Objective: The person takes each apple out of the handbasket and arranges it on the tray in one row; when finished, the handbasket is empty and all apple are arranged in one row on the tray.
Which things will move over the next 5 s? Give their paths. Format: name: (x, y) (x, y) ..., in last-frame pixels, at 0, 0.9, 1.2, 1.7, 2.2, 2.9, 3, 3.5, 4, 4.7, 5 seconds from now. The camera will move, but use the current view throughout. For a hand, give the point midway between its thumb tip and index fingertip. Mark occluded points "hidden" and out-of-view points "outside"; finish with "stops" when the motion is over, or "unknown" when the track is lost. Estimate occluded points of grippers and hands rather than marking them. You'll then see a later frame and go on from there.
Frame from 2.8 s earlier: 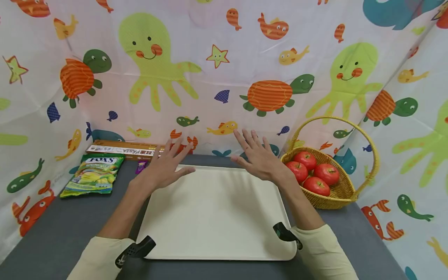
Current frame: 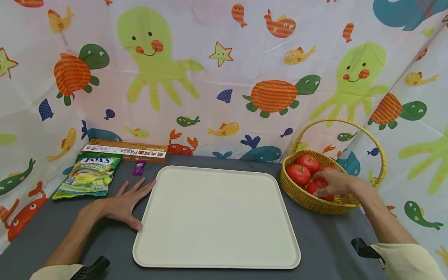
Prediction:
red apple: (321, 191) (320, 190) (320, 188) (324, 179) (314, 169) (283, 170) (278, 172) (249, 178) (214, 191) (168, 202) (160, 202)
right hand: (314, 188) (315, 189) (316, 187) (318, 174) (309, 168) (280, 173) (274, 174) (246, 182) (212, 196) (167, 205) (158, 206)

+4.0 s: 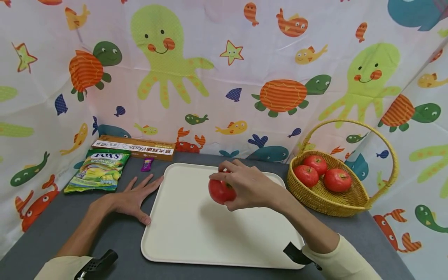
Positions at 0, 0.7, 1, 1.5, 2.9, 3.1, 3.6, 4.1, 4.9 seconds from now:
red apple: (223, 189) (176, 198) (168, 199) (164, 197) (168, 196) stops
right hand: (221, 194) (175, 201) (166, 202) (162, 199) (182, 181) (198, 172) (246, 151) (287, 139) (307, 147)

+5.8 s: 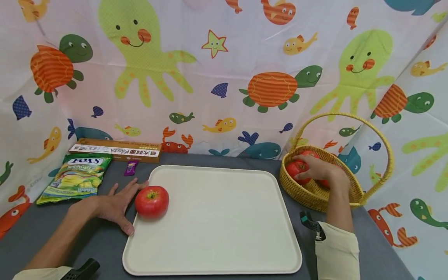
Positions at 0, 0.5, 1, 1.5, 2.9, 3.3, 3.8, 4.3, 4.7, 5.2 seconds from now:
red apple: (298, 172) (299, 172) (299, 172) (304, 164) (258, 167) (235, 173) (215, 182) (197, 200) stops
right hand: (293, 168) (293, 172) (293, 170) (298, 163) (256, 169) (233, 177) (213, 188) (196, 203) (193, 203) (195, 198)

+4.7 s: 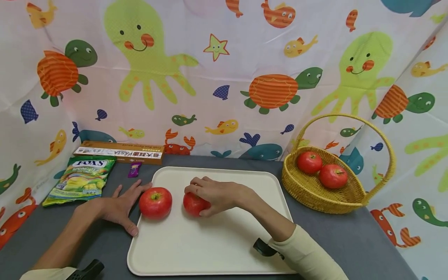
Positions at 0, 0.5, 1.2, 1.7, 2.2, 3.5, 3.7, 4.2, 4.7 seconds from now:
right hand: (196, 203) (198, 199) (217, 185) (244, 175) (270, 164) (305, 149) (312, 148) (322, 154) unknown

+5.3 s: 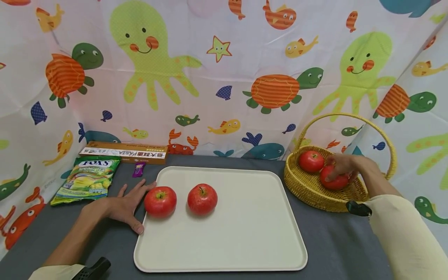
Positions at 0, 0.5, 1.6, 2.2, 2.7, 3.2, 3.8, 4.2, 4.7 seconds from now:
red apple: (335, 177) (341, 168) (311, 168) (290, 174) (267, 187) (247, 198) (241, 200) stops
right hand: (328, 171) (333, 164) (303, 169) (285, 175) (263, 189) (244, 200) (236, 203) stops

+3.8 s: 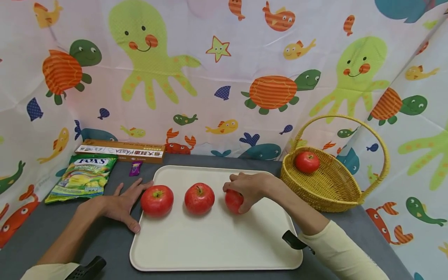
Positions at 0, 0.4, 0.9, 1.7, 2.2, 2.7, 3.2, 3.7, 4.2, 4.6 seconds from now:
right hand: (233, 202) (232, 203) (232, 200) (244, 178) (270, 161) (290, 153) (300, 151) (301, 156) (299, 159) (301, 161)

